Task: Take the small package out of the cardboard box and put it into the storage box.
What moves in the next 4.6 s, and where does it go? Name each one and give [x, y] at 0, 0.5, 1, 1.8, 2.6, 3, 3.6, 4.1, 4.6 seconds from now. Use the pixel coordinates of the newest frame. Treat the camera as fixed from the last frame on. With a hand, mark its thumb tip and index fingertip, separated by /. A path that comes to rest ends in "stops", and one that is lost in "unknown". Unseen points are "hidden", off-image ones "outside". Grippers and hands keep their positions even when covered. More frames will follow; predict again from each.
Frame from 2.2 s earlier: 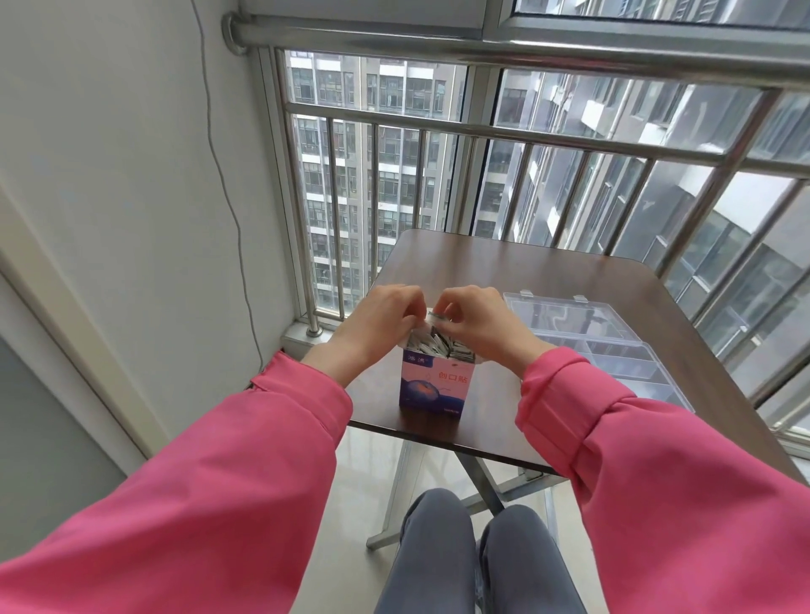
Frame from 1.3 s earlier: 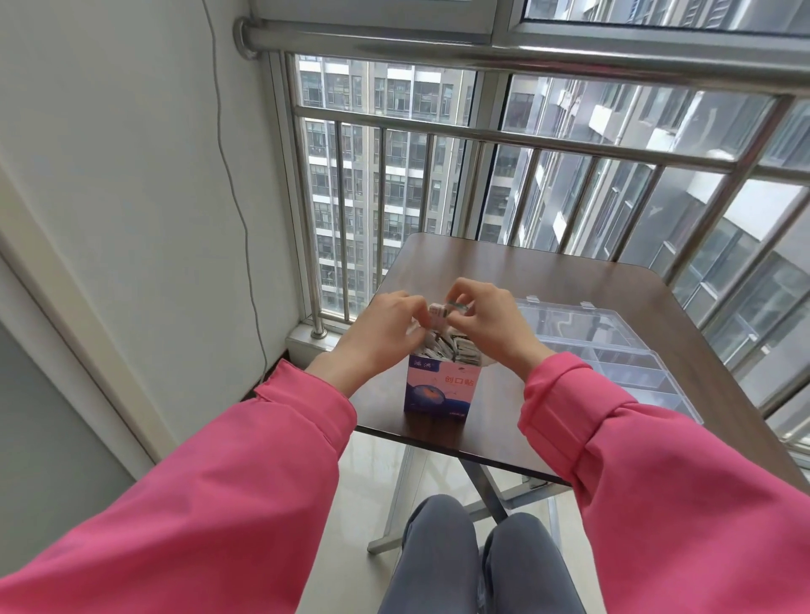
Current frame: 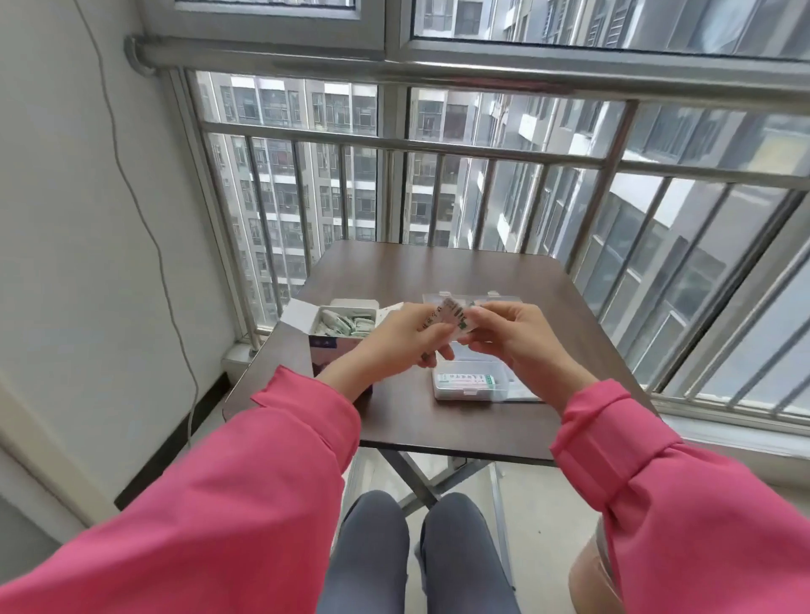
white bandage packet: hidden [517, 342] [538, 377] [527, 388] [529, 391] [529, 391] [529, 391] hidden hidden
pink and green bandage packet: hidden hidden hidden hidden hidden hidden [471, 356] [469, 362] [465, 376]
pink and green bandage packets: [449, 315] [483, 328] [492, 334] [500, 333] [493, 343] [481, 347] [453, 335] [450, 332] [449, 343]
left hand: [450, 324]/[457, 332] [482, 331]/[481, 337] [494, 342]/[494, 344] [503, 338]/[507, 342] [498, 340]/[505, 340] [485, 344]/[481, 339] [450, 335]/[452, 334] [438, 332]/[438, 333] [441, 345]/[438, 348]
right hand: [466, 311]/[458, 316] [549, 334]/[542, 323] [564, 362]/[555, 361] [540, 363]/[538, 371] [509, 342]/[512, 343] [498, 340]/[503, 343] [489, 356]/[478, 331] [489, 354]/[489, 348] [482, 368]/[475, 368]

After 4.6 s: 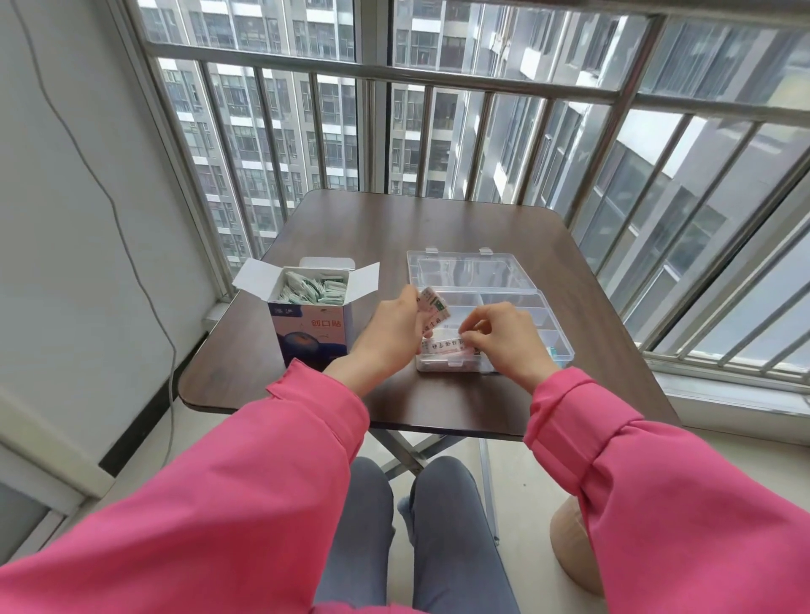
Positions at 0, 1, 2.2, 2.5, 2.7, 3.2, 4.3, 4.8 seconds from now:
pink and green bandage packet: hidden [441, 315] [454, 331] [448, 346] [448, 348] [447, 349] [452, 350] hidden
pink and green bandage packets: [430, 309] [431, 309] [410, 293] [426, 320] [427, 328] [425, 319] [417, 300] [432, 313]
left hand: [420, 312]/[418, 315] [433, 308]/[444, 312] [411, 299]/[409, 306] [434, 338]/[424, 337] [433, 344]/[421, 340] [436, 333]/[421, 334] [411, 293]/[416, 295] [418, 310]/[422, 304]
right hand: [466, 337]/[459, 336] [459, 305]/[453, 307] [481, 328]/[473, 319] [472, 339]/[462, 334] [468, 341]/[461, 337] [463, 337]/[458, 337] [475, 334]/[470, 329] [464, 340]/[458, 339]

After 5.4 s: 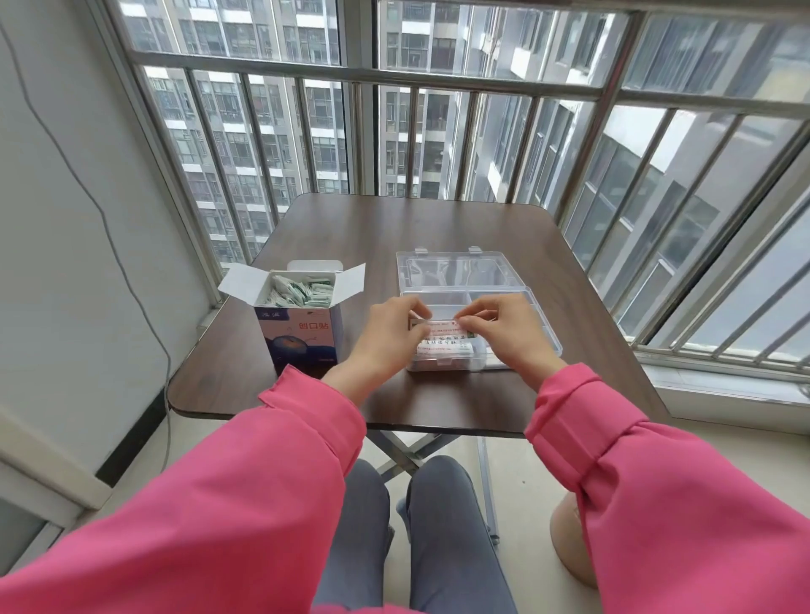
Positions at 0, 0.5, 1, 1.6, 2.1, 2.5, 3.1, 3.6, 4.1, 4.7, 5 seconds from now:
pink and blue cardboard bandage box: [300, 322] [300, 322] [300, 322] [300, 322] [303, 325] [293, 334] [296, 341] [294, 340] [296, 339] [299, 320] [299, 320]
pink and green bandage packets: [440, 329] [437, 349] stops
pink and green bandage packets: hidden hidden hidden hidden hidden hidden hidden hidden [305, 322] [332, 282] [392, 293]
left hand: [426, 326]/[427, 318] [424, 338]/[418, 325] [414, 339]/[407, 324] [422, 316]/[422, 315] [301, 338]/[292, 257] [280, 347]/[285, 289] [278, 355]/[283, 297] [274, 359]/[279, 302] [274, 353]/[280, 301] [304, 321]/[297, 247] [395, 271]/[403, 308]
right hand: [459, 323]/[453, 322] [456, 337]/[452, 337] [454, 336]/[459, 331] [456, 309]/[455, 312] [338, 296]/[338, 289] [319, 323]/[324, 318] [311, 319]/[314, 313] [306, 340]/[309, 323] [303, 308]/[317, 302] [361, 265]/[358, 262] [399, 280]/[410, 277]

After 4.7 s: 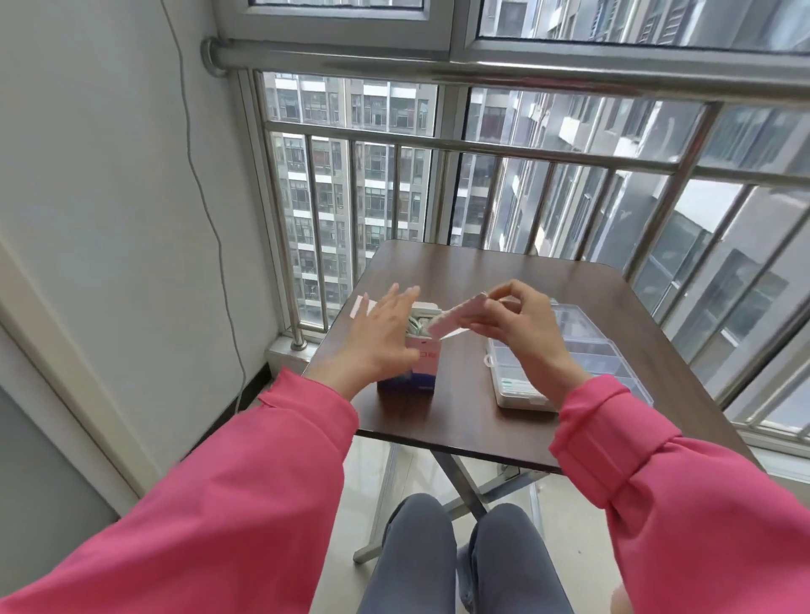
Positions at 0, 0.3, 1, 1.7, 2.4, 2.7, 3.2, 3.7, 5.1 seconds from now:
pink and green bandage packet: hidden hidden [553, 346] [547, 345] [511, 362] [510, 366] [511, 366] [520, 373] [520, 373]
pink and green bandage packets: [457, 317] [510, 330] [546, 337] [498, 338] [489, 340] [491, 342] [491, 340] [492, 340] [488, 320]
left hand: [420, 349]/[417, 286] [515, 312]/[513, 345] [553, 343]/[548, 341] [499, 343]/[494, 351] [498, 356]/[488, 346] [497, 357]/[488, 348] [498, 355]/[488, 347] [497, 356]/[484, 348] [483, 324]/[490, 327]
right hand: [482, 305]/[484, 302] [516, 320]/[528, 318] [568, 350]/[568, 343] [568, 322]/[564, 338] [525, 363]/[517, 359] [526, 358]/[514, 357] [534, 358]/[520, 361] [511, 344]/[523, 376] [540, 358]/[536, 351]

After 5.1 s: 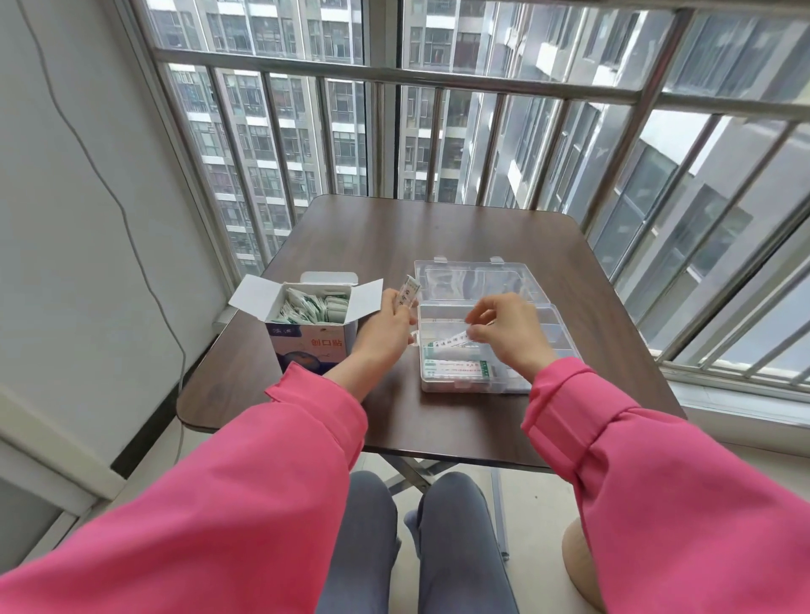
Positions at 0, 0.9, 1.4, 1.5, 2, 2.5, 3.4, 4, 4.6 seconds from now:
pink and green bandage packets: [408, 295] [435, 314] [454, 333] [453, 335] [452, 338] [454, 353] stops
left hand: [403, 299]/[413, 301] [423, 315]/[424, 311] [438, 331]/[442, 326] [435, 330]/[442, 326] [428, 328]/[440, 326] [425, 322]/[442, 321] [313, 348]/[313, 268] [310, 342]/[315, 279] [309, 348]/[313, 275]
right hand: [470, 333]/[466, 326] [459, 313]/[464, 329] [470, 336]/[464, 335] [470, 334]/[464, 333] [468, 329]/[472, 339] [472, 318]/[489, 331] [351, 294]/[345, 288] [337, 306]/[337, 302] [345, 248]/[346, 258]

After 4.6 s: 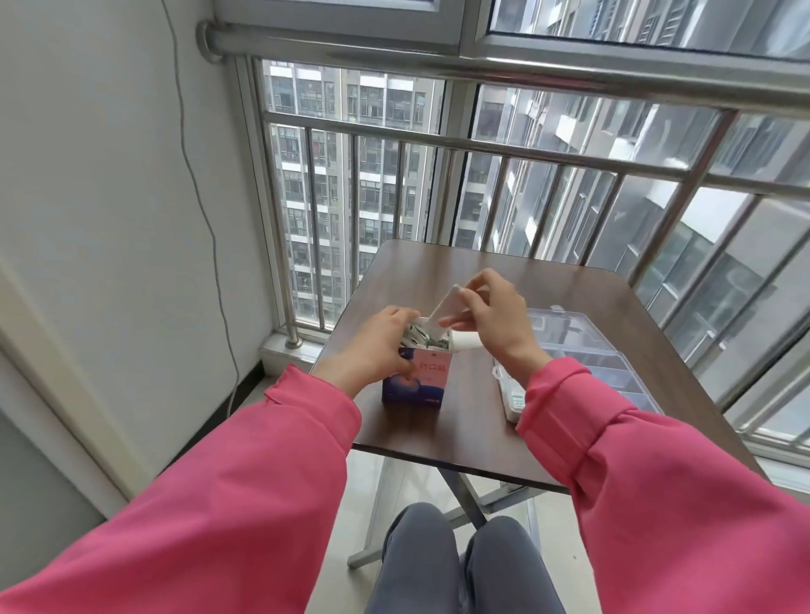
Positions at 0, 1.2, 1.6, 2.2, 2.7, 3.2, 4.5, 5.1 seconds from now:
pink and green bandage packet: hidden [572, 343] [560, 354] [533, 380] [528, 385] [539, 388] [539, 388] hidden
pink and green bandage packet: hidden hidden hidden hidden hidden [543, 345] [530, 340] [539, 376]
pink and green bandage packets: [443, 304] [547, 313] [544, 323] [518, 336] [519, 335] [533, 335] [518, 335] [507, 339]
left hand: [413, 371]/[418, 307] [551, 327]/[560, 326] [540, 330]/[547, 332] [502, 349]/[512, 343] [511, 341]/[520, 347] [531, 350]/[542, 353] [514, 341]/[523, 348] [502, 336]/[497, 333]
right hand: [462, 286]/[466, 295] [597, 325]/[594, 329] [584, 357]/[573, 338] [556, 365]/[542, 364] [539, 364]/[548, 384] [554, 339]/[548, 347] [542, 357]/[532, 348] [554, 370]/[553, 371]

